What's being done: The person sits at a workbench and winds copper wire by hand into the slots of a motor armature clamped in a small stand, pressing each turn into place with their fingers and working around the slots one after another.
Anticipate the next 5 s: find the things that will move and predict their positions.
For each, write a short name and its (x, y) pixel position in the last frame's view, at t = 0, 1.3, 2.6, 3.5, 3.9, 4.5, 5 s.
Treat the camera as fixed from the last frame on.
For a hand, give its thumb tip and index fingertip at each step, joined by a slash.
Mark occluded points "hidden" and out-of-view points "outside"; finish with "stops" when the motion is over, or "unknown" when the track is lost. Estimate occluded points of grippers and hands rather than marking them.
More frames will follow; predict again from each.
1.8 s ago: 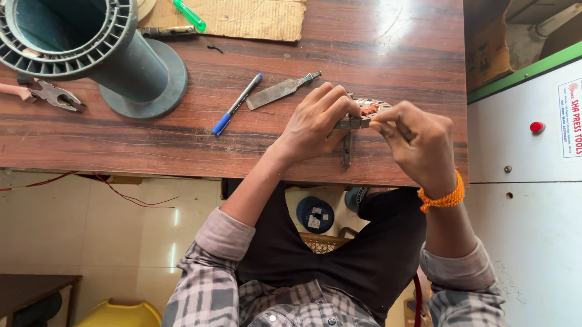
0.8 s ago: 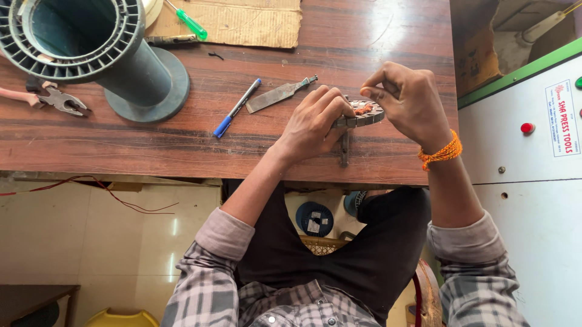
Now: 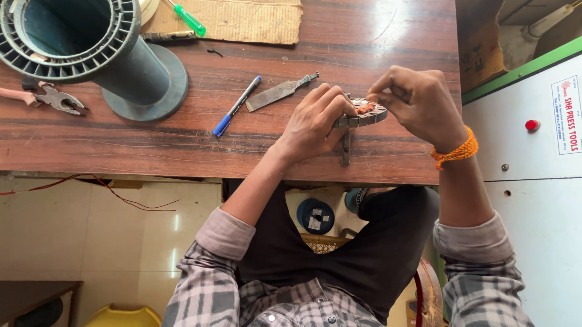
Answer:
left hand: (347, 127)/(349, 112) (352, 129)/(346, 116) (365, 96)/(363, 70) (349, 113)/(351, 111) (353, 48)/(352, 46) (345, 60)/(348, 53) (335, 76)/(335, 69)
right hand: (373, 94)/(377, 91) (370, 94)/(375, 90) (349, 69)/(360, 64) (327, 161)/(329, 160) (352, 160)/(361, 145) (383, 147)/(375, 148) (390, 152)/(378, 155)

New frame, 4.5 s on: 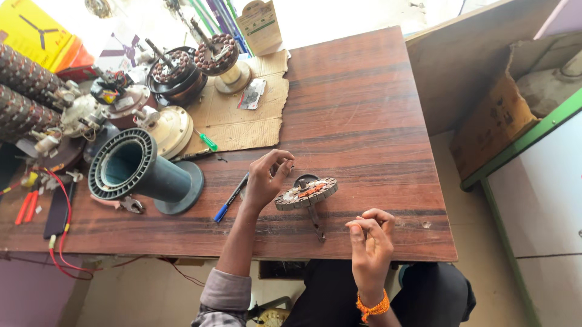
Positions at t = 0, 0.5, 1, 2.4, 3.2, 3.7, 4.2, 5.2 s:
round slotted motor armature with shaft: (306, 193) (306, 193) (306, 193) (307, 193) (311, 195) (315, 196) (322, 196) (324, 195)
left hand: (297, 155)/(298, 150) (300, 166)/(299, 160) (301, 169)/(299, 165) (290, 217)/(303, 187) (287, 216)/(314, 187) (301, 218)/(315, 187) (309, 211)/(320, 189) (316, 205)/(315, 190)
right hand: (353, 222)/(348, 223) (361, 226)/(353, 230) (340, 233)/(340, 235) (333, 228)/(337, 229) (346, 223)/(346, 229) (302, 217)/(309, 213) (341, 218)/(336, 222) (320, 181)/(319, 178)

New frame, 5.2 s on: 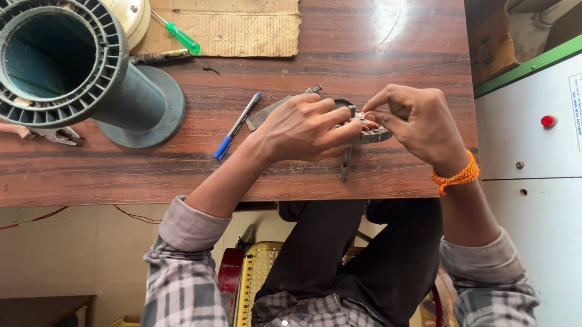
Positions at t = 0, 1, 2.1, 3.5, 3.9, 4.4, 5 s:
thin copper wire: (363, 114) (356, 102) (347, 142) (377, 136) (378, 137) (376, 133) (375, 132)
left hand: (352, 141)/(355, 122) (353, 104)/(343, 79) (352, 125)/(360, 123) (353, 144)/(361, 121) stops
right hand: (369, 112)/(367, 107) (357, 98)/(361, 90) (350, 150)/(356, 147) (389, 136)/(391, 132) (392, 138)/(393, 134) (387, 134)/(389, 130) (386, 132)/(387, 128)

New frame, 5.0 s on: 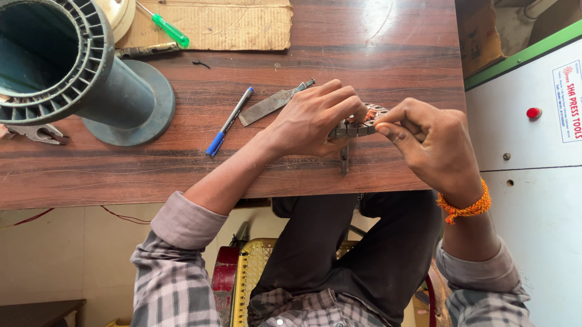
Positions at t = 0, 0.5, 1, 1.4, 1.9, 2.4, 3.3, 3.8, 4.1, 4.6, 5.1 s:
thin copper wire: (370, 125) (370, 125) (371, 126) (374, 122) (355, 94) (348, 99) (353, 121) (356, 129) (364, 128) (360, 138) (359, 134)
left hand: (349, 138)/(359, 114) (350, 136)/(357, 114) (348, 136)/(357, 114) (350, 136)/(358, 115) (353, 130)/(343, 96) (351, 112)/(332, 76) (355, 119)/(355, 104) (355, 116)/(357, 106) (358, 115)/(357, 107) (355, 117)/(351, 109) (356, 149)/(365, 106)
right hand: (381, 125)/(382, 121) (379, 125)/(381, 121) (381, 128)/(383, 124) (384, 122)/(385, 120) (362, 88)/(362, 85) (351, 92)/(356, 86) (361, 117)/(366, 109) (364, 132)/(370, 129) (368, 134)/(374, 132) (367, 144)/(375, 144) (362, 156)/(358, 154)

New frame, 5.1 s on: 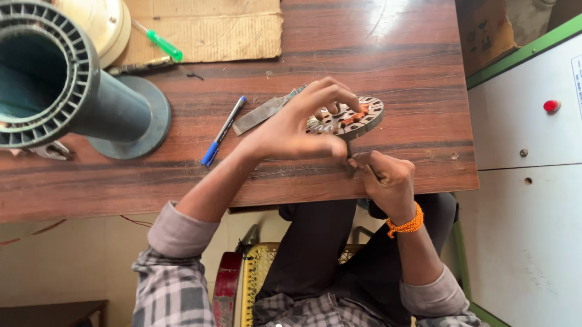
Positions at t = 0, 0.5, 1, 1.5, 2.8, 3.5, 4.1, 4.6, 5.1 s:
round slotted motor armature with shaft: (346, 119) (344, 119) (335, 119) (339, 117) (338, 117) (343, 114) (348, 117) (340, 117) (341, 116)
thin copper wire: (353, 138) (350, 134) (347, 129) (345, 89) (341, 118) (343, 131) (357, 135) (370, 138) (358, 128)
left hand: (346, 155)/(354, 111) (332, 137)/(355, 108) (330, 133)/(346, 83) (329, 131)/(348, 87) (336, 116)/(343, 109) (339, 117)/(344, 110) (345, 138)/(355, 106) (334, 129)/(336, 106) (331, 127)/(328, 111)
right hand: (359, 160)/(355, 158) (379, 156)/(380, 150) (356, 126)/(358, 122) (351, 78)/(354, 80) (353, 117)/(355, 108) (349, 140)/(354, 138) (371, 152)/(367, 149) (388, 140)/(392, 137) (366, 124)/(370, 121)

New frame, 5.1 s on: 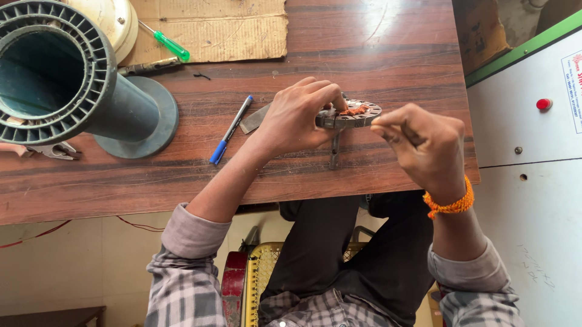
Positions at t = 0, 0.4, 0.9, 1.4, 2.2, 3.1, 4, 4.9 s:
thin copper wire: (366, 124) (359, 114) (361, 115) (362, 127) (360, 118) (364, 125) (337, 85) (347, 123)
left hand: (337, 125)/(334, 109) (339, 126)/(334, 110) (336, 127)/(334, 109) (336, 128)/(333, 110) (334, 127)/(333, 109) (333, 128)/(333, 108) (336, 116)/(328, 88) (341, 109)/(346, 106)
right hand: (373, 121)/(378, 117) (366, 106)/(373, 107) (371, 114)/(375, 110) (369, 127)/(375, 124) (369, 117)/(374, 112) (373, 125)/(379, 121) (343, 79)/(348, 76) (352, 129)/(354, 121)

